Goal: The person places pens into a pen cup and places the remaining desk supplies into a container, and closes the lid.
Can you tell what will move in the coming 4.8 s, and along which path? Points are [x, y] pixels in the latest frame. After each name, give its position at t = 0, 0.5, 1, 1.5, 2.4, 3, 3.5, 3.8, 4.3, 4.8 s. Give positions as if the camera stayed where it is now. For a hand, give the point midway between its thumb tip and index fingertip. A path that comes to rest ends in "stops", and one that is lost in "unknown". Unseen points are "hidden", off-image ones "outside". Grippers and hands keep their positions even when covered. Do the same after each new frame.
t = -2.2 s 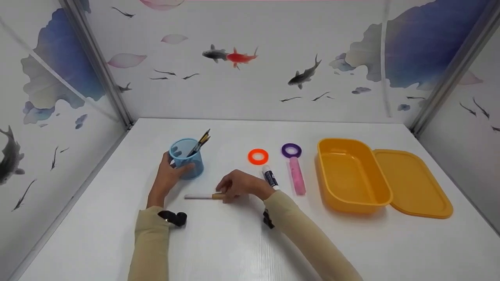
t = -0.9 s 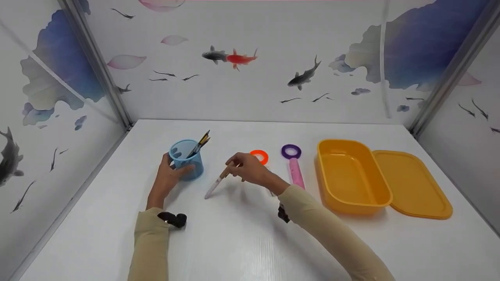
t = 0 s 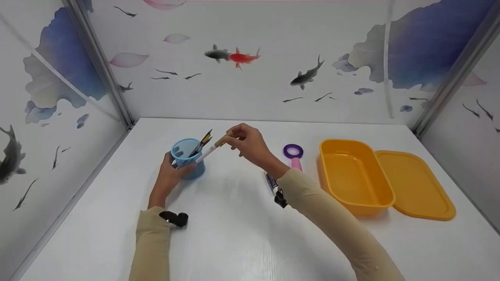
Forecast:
white pen with tan cap: [212, 149] [209, 141] [207, 141] [196, 153] stops
right hand: [229, 138] [228, 133] [224, 130] [218, 137] [250, 153] [284, 160] [326, 153] [350, 147] [379, 145] [386, 157]

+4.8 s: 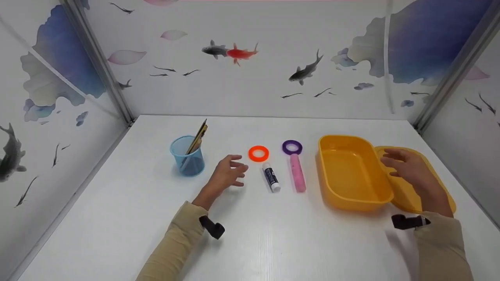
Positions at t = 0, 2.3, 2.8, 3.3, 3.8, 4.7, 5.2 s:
black and white glue stick: [271, 177] [271, 178] [269, 178] [287, 173] [315, 165] [352, 172] [364, 180]
left hand: [248, 162] [275, 172] [272, 171] [291, 167] [318, 158] [357, 165] [366, 173]
right hand: [385, 153] [381, 167] stops

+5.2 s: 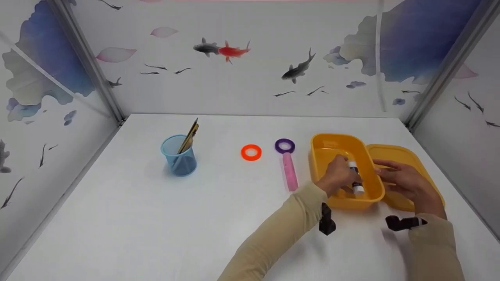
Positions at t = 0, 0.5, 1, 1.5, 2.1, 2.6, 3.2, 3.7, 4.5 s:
black and white glue stick: [355, 178] [359, 183] [362, 187] stops

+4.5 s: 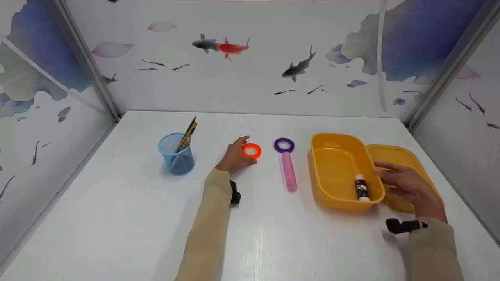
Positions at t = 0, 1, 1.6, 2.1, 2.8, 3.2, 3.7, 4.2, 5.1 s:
orange tape roll: [251, 151] [253, 152] [261, 145] [279, 145] [302, 151] [316, 154] [330, 155] [332, 156] [346, 164]
left hand: [256, 150] [258, 149] [267, 145] [283, 146] [307, 152] [322, 156] [334, 156] [338, 156] [356, 151]

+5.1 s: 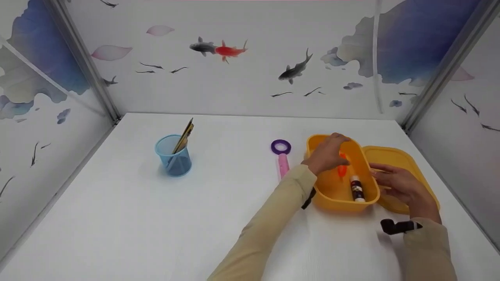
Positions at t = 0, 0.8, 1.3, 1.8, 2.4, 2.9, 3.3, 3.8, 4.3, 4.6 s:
pink plastic tube: [284, 167] [284, 167] [284, 167] [284, 167] [284, 167] [284, 167] [279, 176] [277, 176] stops
left hand: [352, 153] [314, 146] [292, 149] [288, 155] [286, 158] [287, 159] [289, 161] [288, 163] [288, 163] [285, 159]

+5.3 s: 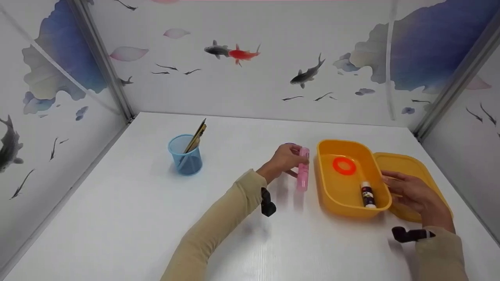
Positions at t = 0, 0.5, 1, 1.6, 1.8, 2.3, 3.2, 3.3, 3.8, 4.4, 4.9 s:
pink plastic tube: [303, 169] [324, 171] [342, 174] [346, 185] [346, 185] [357, 190] stops
left hand: [310, 156] [329, 157] [346, 161] [350, 170] [348, 171] [343, 164] [310, 142] [306, 141] [292, 143] stops

